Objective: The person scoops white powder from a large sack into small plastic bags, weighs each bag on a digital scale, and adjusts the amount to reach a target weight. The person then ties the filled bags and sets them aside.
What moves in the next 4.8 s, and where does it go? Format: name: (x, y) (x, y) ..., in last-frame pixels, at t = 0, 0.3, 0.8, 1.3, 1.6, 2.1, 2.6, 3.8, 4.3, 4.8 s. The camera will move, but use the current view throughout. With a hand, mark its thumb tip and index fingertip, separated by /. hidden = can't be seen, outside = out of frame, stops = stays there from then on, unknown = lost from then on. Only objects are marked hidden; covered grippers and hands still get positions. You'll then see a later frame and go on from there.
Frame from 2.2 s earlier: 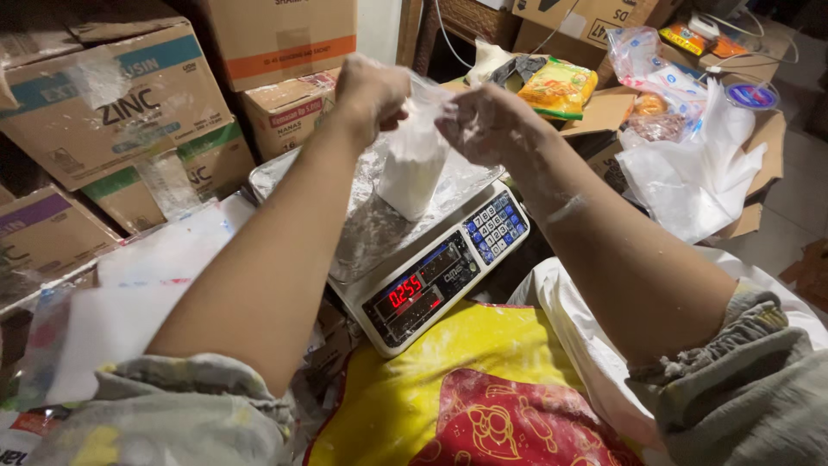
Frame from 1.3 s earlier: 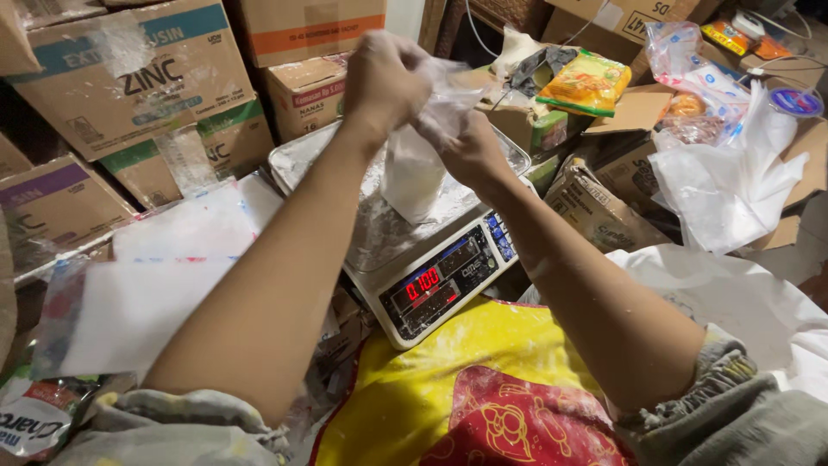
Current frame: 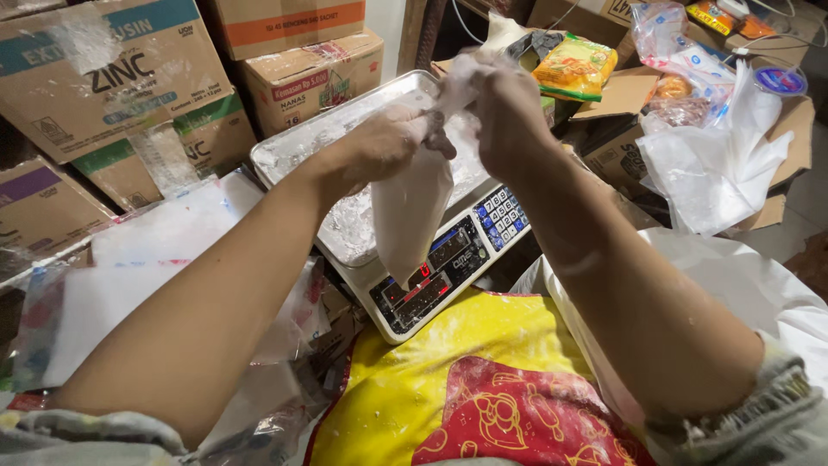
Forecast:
small plastic bag of white powder: (410, 207) (416, 240) (466, 244) (536, 249) (656, 136) (505, 131) (484, 215) (449, 326) (438, 323) (454, 303)
left hand: (430, 122)/(446, 146) (451, 176)/(467, 176) (537, 388)/(533, 420) (608, 154)/(616, 188) (554, 59)/(563, 70) (482, 97)/(474, 112) (503, 161)/(517, 154) (441, 270)/(434, 249) (434, 249)/(426, 224) (471, 275)/(483, 239)
right hand: (465, 63)/(459, 48) (436, 155)/(439, 151) (587, 426)/(610, 411) (571, 205)/(562, 210) (503, 133)/(488, 126) (475, 153)/(461, 133) (549, 156)/(530, 162) (457, 279)/(453, 267) (445, 279)/(459, 221) (468, 194)/(465, 224)

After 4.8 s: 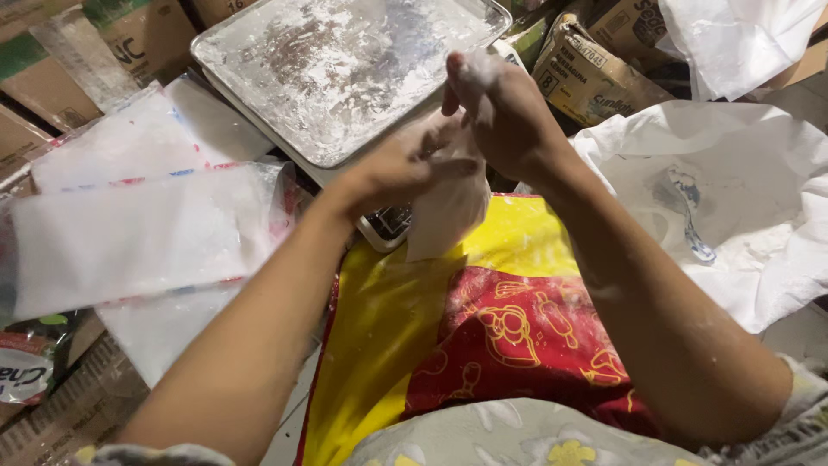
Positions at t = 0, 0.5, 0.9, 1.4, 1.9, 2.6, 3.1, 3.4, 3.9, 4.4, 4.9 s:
small plastic bag of white powder: (448, 201) (450, 213) (454, 210) (582, 108) (463, 152) (467, 248) (466, 214) (466, 227) (445, 228) (466, 241) (455, 230)
left hand: (465, 167)/(477, 125) (484, 152)/(491, 161) (482, 166)/(493, 182) (541, 29)/(548, 32) (465, 100)/(472, 97) (466, 182)/(460, 181) (458, 194)/(447, 164) (455, 183)/(456, 162) (445, 168)/(423, 135) (460, 155)/(466, 86) (450, 174)/(463, 152)
right hand: (458, 63)/(456, 105) (488, 148)/(496, 144) (563, 173)/(562, 187) (499, 88)/(483, 96) (487, 122)/(486, 127) (474, 163)/(459, 170) (451, 189)/(455, 176) (464, 181)/(451, 173) (471, 193)/(465, 174) (453, 186)/(461, 182) (463, 150)/(452, 162)

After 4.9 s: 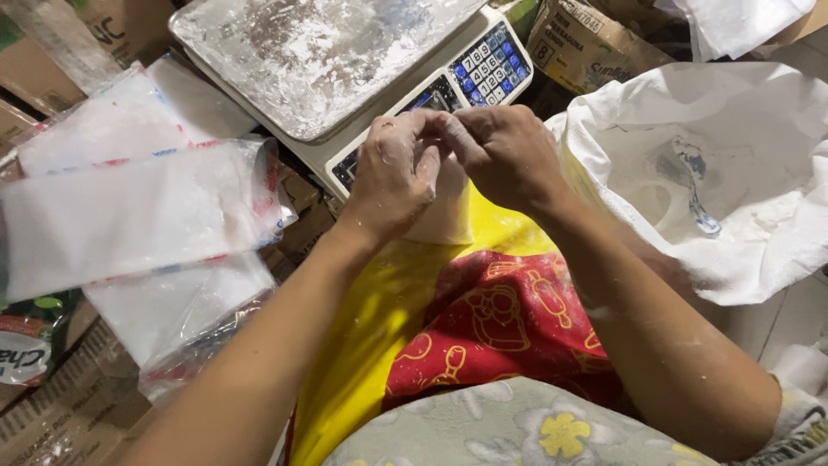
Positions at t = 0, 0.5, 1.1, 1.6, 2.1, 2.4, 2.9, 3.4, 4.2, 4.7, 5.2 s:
small plastic bag of white powder: (444, 207) (442, 203) (434, 187) (562, 160) (793, 275) outside outside outside outside hidden hidden
left hand: (432, 147)/(445, 124) (426, 159)/(441, 144) (435, 130)/(455, 136) (617, 42)/(619, 66) outside outside outside outside outside/(826, 376) (696, 261)/(690, 239) (495, 254)/(496, 229)
right hand: (445, 121)/(435, 135) (456, 109)/(451, 162) (487, 84)/(470, 114) (592, 172)/(572, 144) (819, 288)/(770, 249) (824, 409)/(779, 376) outside outside outside outside (552, 230)/(552, 218)

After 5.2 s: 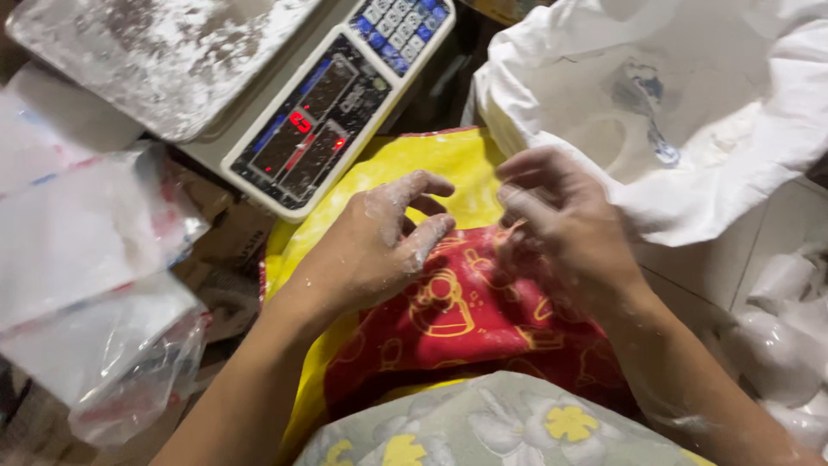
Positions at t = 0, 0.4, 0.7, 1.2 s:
left hand: (441, 228)/(442, 200) (230, 210)/(227, 196) (158, 228)/(105, 221) (133, 249)/(77, 248)
right hand: (500, 191)/(500, 177) (288, 240)/(276, 222) (195, 222)/(197, 210) (140, 215)/(175, 211)

